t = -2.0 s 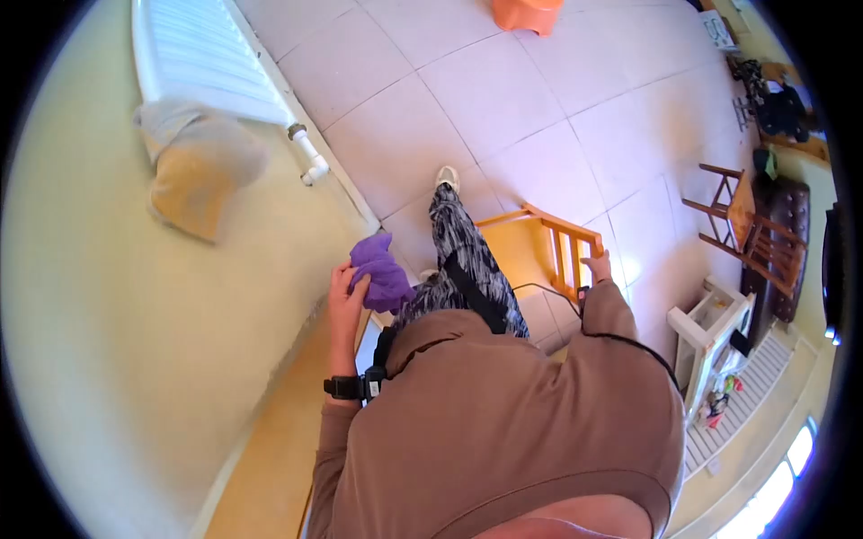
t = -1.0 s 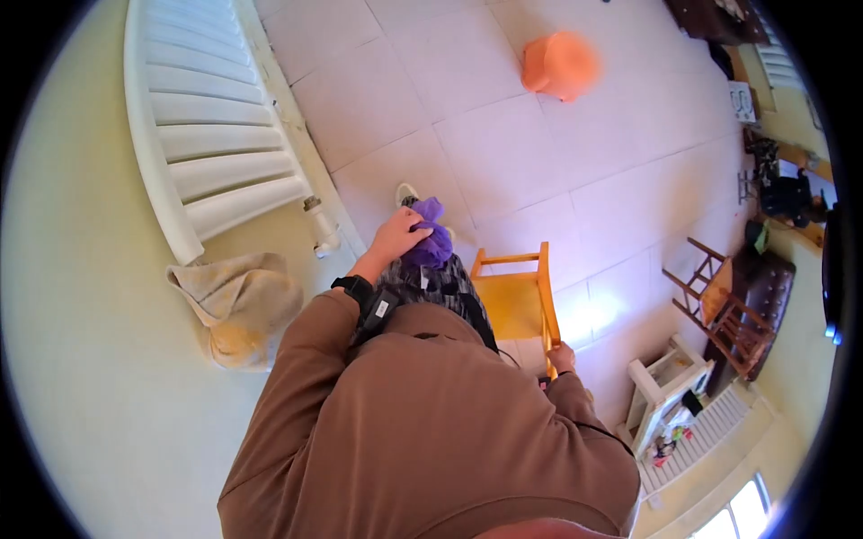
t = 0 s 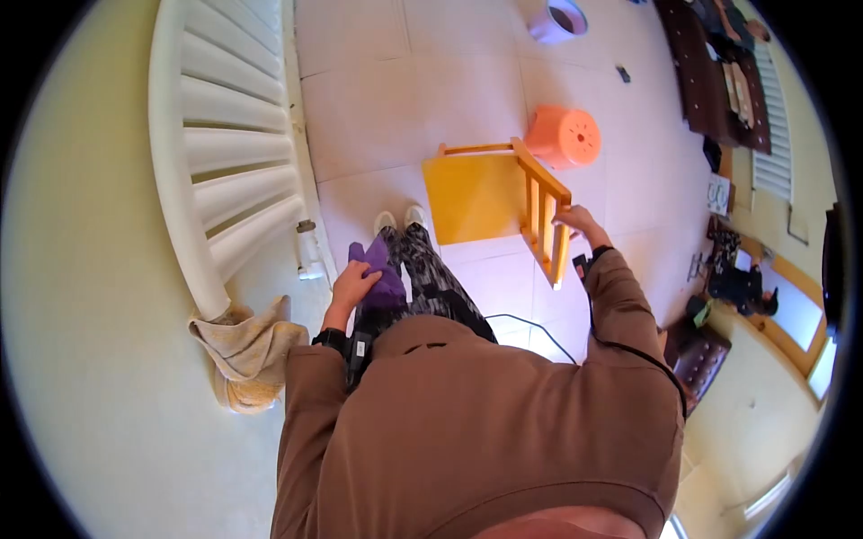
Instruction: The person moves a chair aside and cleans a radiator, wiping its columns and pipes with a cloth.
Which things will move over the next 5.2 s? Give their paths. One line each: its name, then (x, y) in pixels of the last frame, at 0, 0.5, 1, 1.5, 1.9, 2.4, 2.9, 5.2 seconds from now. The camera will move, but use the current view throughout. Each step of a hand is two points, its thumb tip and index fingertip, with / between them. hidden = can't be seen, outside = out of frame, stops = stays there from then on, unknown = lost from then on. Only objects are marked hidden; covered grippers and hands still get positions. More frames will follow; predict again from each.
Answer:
yellow wooden chair: (496, 201) (456, 135) (458, 120) (400, 84) (400, 84) (400, 84) (400, 84) hidden
purple cloth: (382, 275) (380, 278) (392, 258) (304, 149) (148, 204) (140, 33) outside outside
left hand: (380, 275)/(370, 271) (382, 283)/(373, 280) (392, 260)/(385, 256) (282, 182)/(261, 162) (167, 302)/(153, 304) (192, 232)/(164, 241) (175, 195)/(163, 208) (80, 121)/(65, 118)
right hand: (553, 220)/(556, 218) (523, 123)/(525, 124) (502, 110)/(515, 93) (309, 127)/(306, 119) (200, 256)/(161, 261) (152, 53)/(138, 42) unknown

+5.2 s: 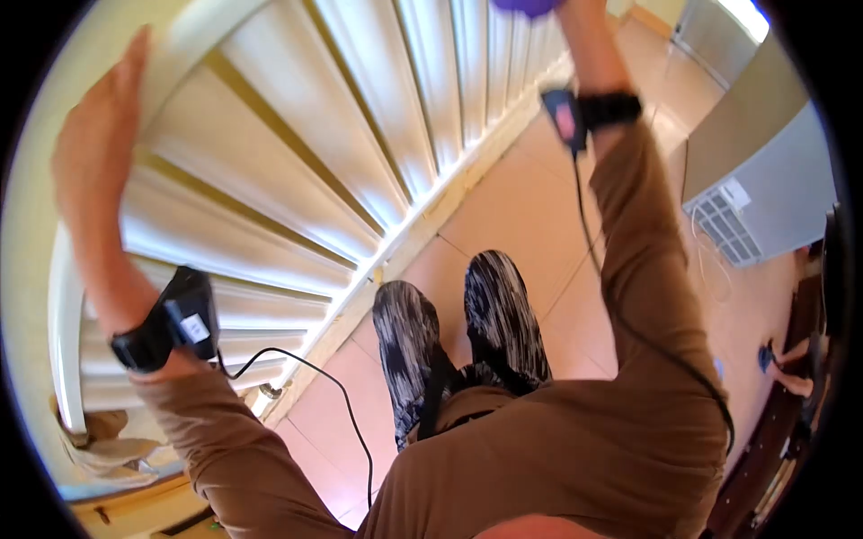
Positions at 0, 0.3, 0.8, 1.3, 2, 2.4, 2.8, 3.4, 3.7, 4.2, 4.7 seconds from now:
purple cloth: (526, 5) (390, 1) (408, 145) (398, 108) (354, 198) (308, 128) (382, 224) (255, 207) (286, 213) (367, 274) (292, 379)
left hand: (130, 81)/(138, 45) (148, 57)/(140, 80) (320, 369)/(312, 352) (352, 423)/(344, 411) unknown
right hand: outside outside (373, 146)/(388, 111) (350, 116)/(371, 75) (350, 154)/(364, 133) (238, 138)/(248, 77) (354, 230)/(379, 194) (205, 209)/(189, 157) (250, 245)/(233, 214) (345, 297)/(347, 262) (286, 359)/(285, 333)

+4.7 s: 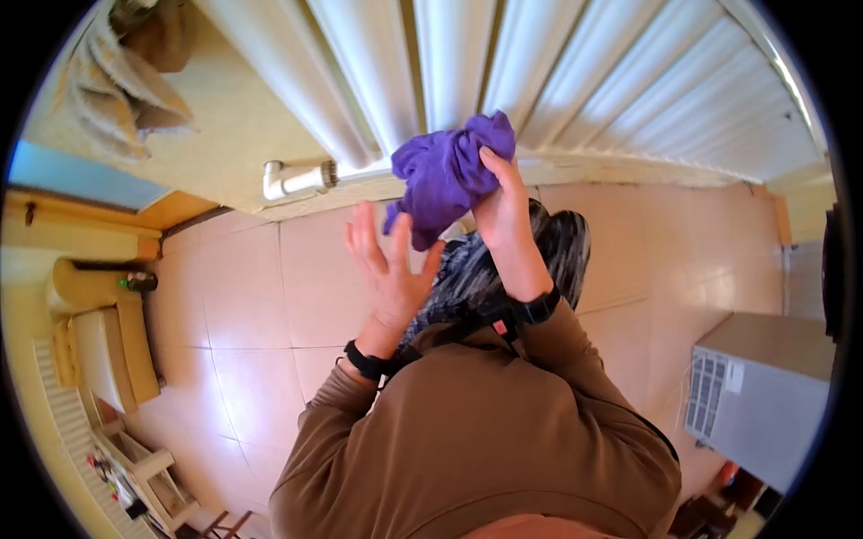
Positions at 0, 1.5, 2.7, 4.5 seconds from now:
purple cloth: (448, 172) (317, 113) outside hidden
left hand: (437, 244)/(411, 210) (291, 143)/(289, 111) outside outside
right hand: (481, 150)/(483, 131) (368, 119)/(324, 112) outside (595, 1)/outside

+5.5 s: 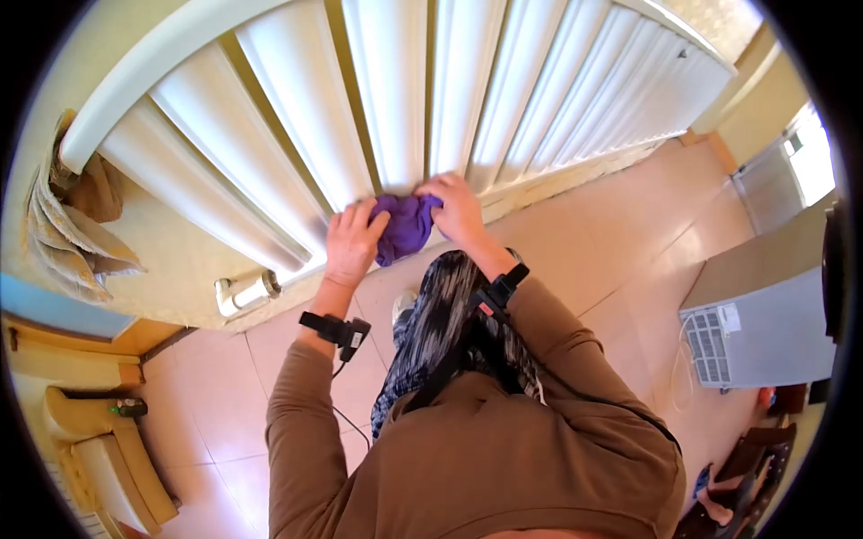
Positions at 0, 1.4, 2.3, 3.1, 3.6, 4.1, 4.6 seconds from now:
purple cloth: (402, 225) (438, 209) (478, 25) (445, 201) (488, 150) (504, 124) (481, 193)
left hand: (374, 224)/(384, 210) (426, 216)/(441, 198) (467, 21)/outside (439, 211)/(448, 193) (456, 152)/(466, 136) (490, 115)/(501, 92) (472, 203)/(481, 189)
right hand: (435, 201)/(422, 191) (466, 212)/(464, 199) (525, 33)/(532, 15) (466, 195)/(472, 181) (508, 133)/(518, 120) (530, 111)/(540, 94) (499, 190)/(505, 182)

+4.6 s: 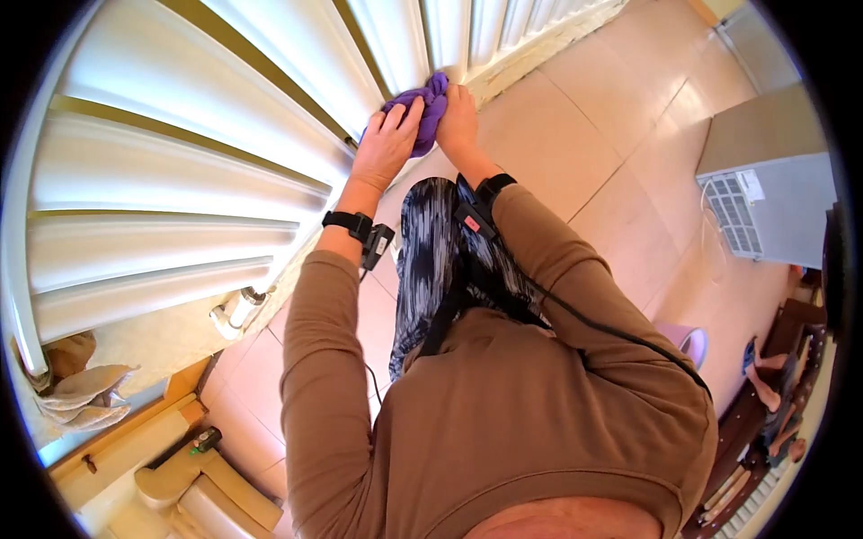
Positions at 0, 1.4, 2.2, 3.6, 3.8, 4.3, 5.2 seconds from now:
purple cloth: (418, 115) (354, 74) outside hidden outside (470, 15) (472, 69)
right hand: (441, 102)/(444, 89) (349, 107)/(348, 63) (281, 37)/outside unknown

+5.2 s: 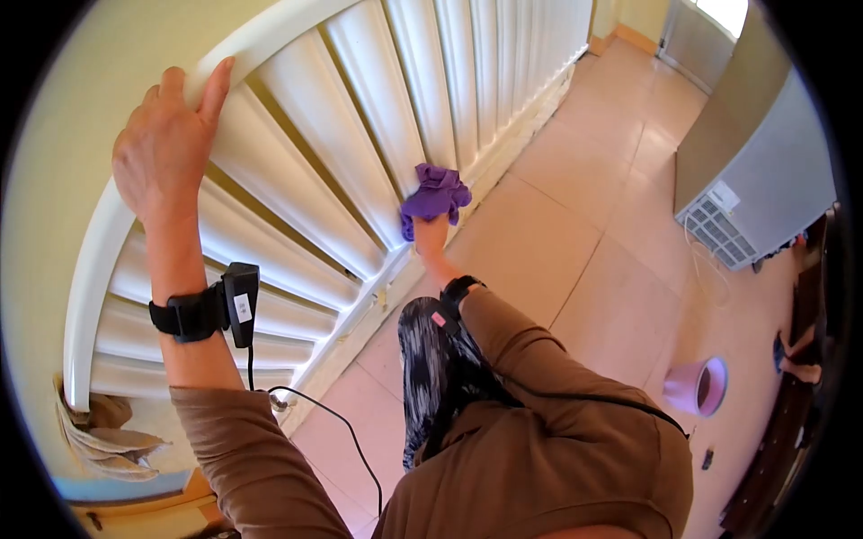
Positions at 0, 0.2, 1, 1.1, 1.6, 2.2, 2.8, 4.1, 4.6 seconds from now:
purple cloth: (436, 198) (448, 172) (453, 108) (456, 138) (456, 195) (397, 252) (432, 189) (405, 254) (402, 313)
left hand: (226, 68)/(175, 105) (224, 67)/(173, 111) (211, 78)/(167, 93) (225, 73)/(175, 83) (219, 69)/(177, 97) (215, 71)/(186, 92) (182, 82)/(157, 60) (219, 66)/(167, 86) (263, 252)/(225, 223)
right hand: (415, 206)/(435, 191) (436, 157)/(447, 146) (419, 129)/(461, 106) (426, 156)/(466, 137) (435, 205)/(465, 189) (391, 256)/(391, 239) (406, 214)/(424, 189) (377, 262)/(392, 244) (403, 289)/(391, 284)

